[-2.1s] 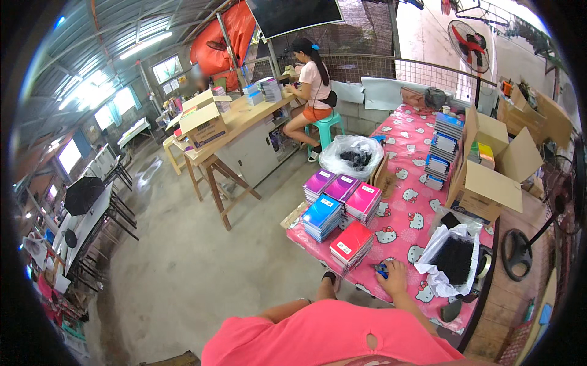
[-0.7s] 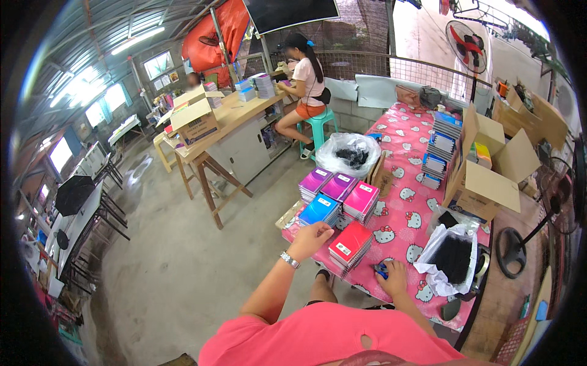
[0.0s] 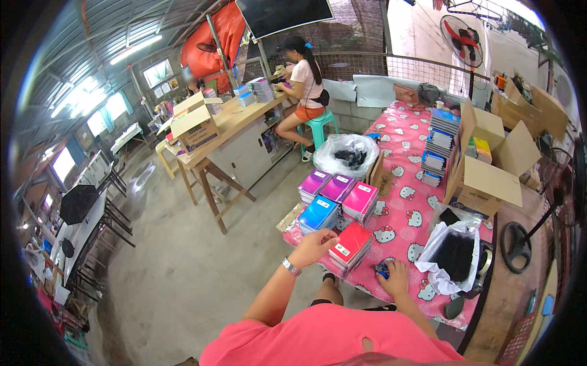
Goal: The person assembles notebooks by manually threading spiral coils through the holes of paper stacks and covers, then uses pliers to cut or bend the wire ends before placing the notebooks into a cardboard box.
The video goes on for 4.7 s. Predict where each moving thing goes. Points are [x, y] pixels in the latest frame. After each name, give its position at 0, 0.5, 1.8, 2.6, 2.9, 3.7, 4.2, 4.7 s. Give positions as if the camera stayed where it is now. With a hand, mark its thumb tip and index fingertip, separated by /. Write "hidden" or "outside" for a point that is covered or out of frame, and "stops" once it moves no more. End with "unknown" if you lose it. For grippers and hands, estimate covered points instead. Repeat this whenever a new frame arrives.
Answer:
blue-handled pliers: [382, 270] [383, 270] [383, 270] [369, 267] [360, 275] [356, 271] stops
left hand: [338, 240]/[334, 239] [357, 260]/[360, 258] [348, 238]/[344, 233] [358, 257]/[354, 243] [352, 256]/[352, 244] [334, 270]/[330, 268] [338, 270]/[336, 269] [340, 272]/[337, 271]
right hand: [379, 275]/[387, 263] [379, 275]/[387, 263] [379, 277]/[387, 262] [365, 275]/[369, 262] [354, 282]/[360, 266] [355, 279]/[362, 265] stops

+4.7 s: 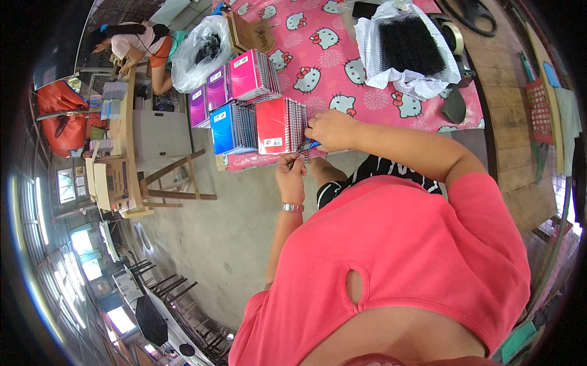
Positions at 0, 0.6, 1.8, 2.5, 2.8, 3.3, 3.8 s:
blue-handled pliers: [312, 145] [311, 145] [317, 141] [321, 141] [321, 142] [319, 145] [342, 127]
left hand: [301, 156]/[297, 157] [301, 156]/[298, 155] [302, 156]/[300, 156] [308, 157]/[303, 155] [309, 156]/[306, 153] [309, 155]/[308, 153] [195, 89]/[204, 82]
right hand: [321, 145]/[315, 136] [325, 145]/[319, 136] [329, 142]/[324, 135] [327, 139]/[322, 131] [329, 142]/[327, 137] [330, 144]/[330, 139] [347, 136]/[339, 119]

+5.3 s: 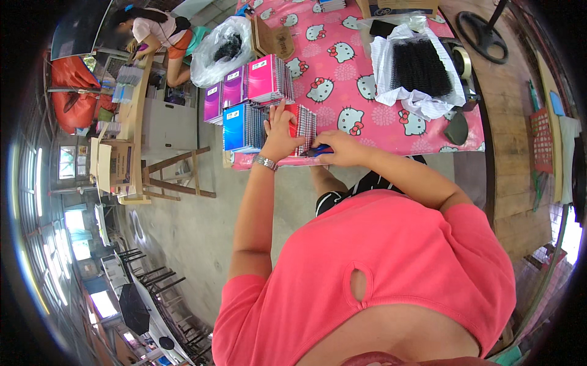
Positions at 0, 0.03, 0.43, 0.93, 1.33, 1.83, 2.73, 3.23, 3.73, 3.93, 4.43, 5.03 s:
left hand: [303, 141]/[294, 124] [303, 141]/[294, 124] [304, 144]/[294, 120] [306, 145]/[296, 117] [307, 146]/[295, 111] unknown
right hand: [317, 158]/[318, 147] [318, 160]/[319, 150] [322, 159]/[318, 145] [321, 161]/[319, 147] [322, 163]/[322, 156] [322, 159]/[321, 152] stops

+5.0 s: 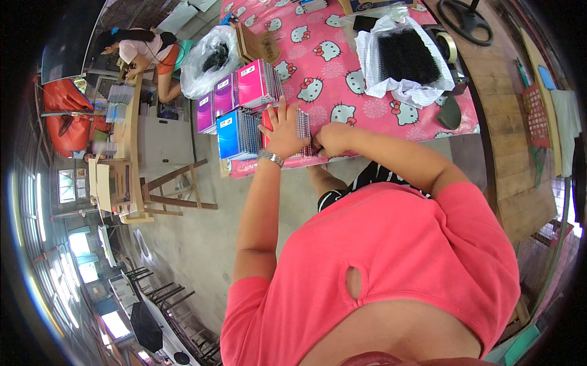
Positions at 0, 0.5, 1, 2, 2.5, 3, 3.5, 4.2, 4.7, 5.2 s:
stack of red spiral notebooks: [284, 131] [289, 133] [309, 107] [315, 100] stops
blue-handled pliers: [317, 146] [353, 120] [381, 129] [348, 120] [338, 124] [337, 123] [341, 123] [343, 124] [340, 125] [337, 128]
left hand: [303, 144]/[292, 107] [259, 158]/[286, 149] [340, 116]/[343, 109] [330, 141]/[320, 134] [324, 133]/[320, 131] [321, 133]/[317, 131] [321, 134]/[319, 133] [325, 136]/[322, 136] stops
right hand: [320, 157]/[317, 148] [347, 129]/[348, 119] [382, 117]/[375, 120] [353, 125]/[348, 109] [351, 122]/[348, 114] [352, 127]/[348, 114] [351, 123]/[349, 116] [350, 120]/[348, 113] [348, 120]/[347, 114] [348, 124]/[346, 118]

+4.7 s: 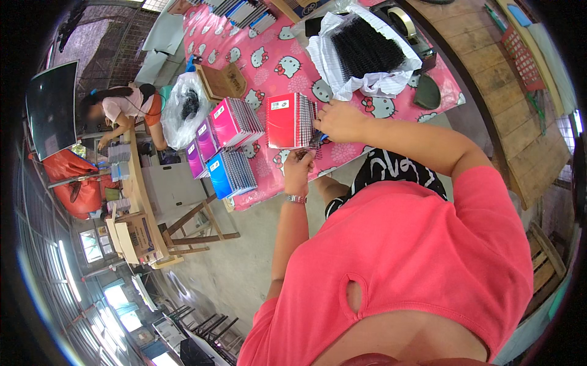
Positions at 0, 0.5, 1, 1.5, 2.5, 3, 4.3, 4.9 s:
blue-handled pliers: [321, 137] [320, 140] [322, 139] [328, 136] [330, 137] [334, 135] [322, 143] [334, 150]
left hand: [312, 151]/[308, 152] [314, 152]/[310, 151] [316, 151]/[312, 150] [313, 152]/[309, 153] [320, 152]/[316, 152] [317, 158]/[317, 157] [308, 131]/[297, 118] [305, 135]/[296, 118]
right hand: [327, 130]/[325, 124] [329, 134]/[326, 127] [329, 131]/[328, 127] [333, 129]/[329, 124] [339, 132]/[338, 127] [347, 136]/[345, 129] [326, 152]/[319, 138] [325, 154]/[322, 146]

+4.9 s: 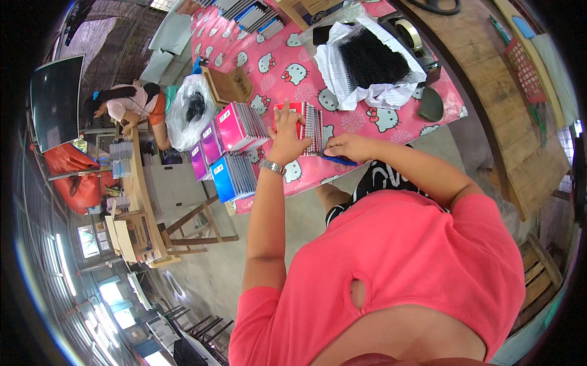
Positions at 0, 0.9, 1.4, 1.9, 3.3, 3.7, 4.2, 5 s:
blue-handled pliers: [338, 158] [330, 149] [334, 147] [335, 145] [340, 145] [336, 145] [336, 145] [356, 114]
left hand: [310, 142]/[302, 125] [313, 145]/[302, 122] [315, 144]/[301, 118] [314, 145]/[300, 117] [313, 144]/[301, 116] [313, 145]/[300, 117] [312, 146]/[300, 117] [258, 122]/[291, 123]
right hand: [329, 162]/[326, 154] [329, 156]/[328, 149] [330, 154]/[326, 140] [333, 155]/[327, 140] [335, 154]/[334, 148] [336, 155]/[332, 142] [340, 154]/[331, 141] [311, 126]/[311, 116]

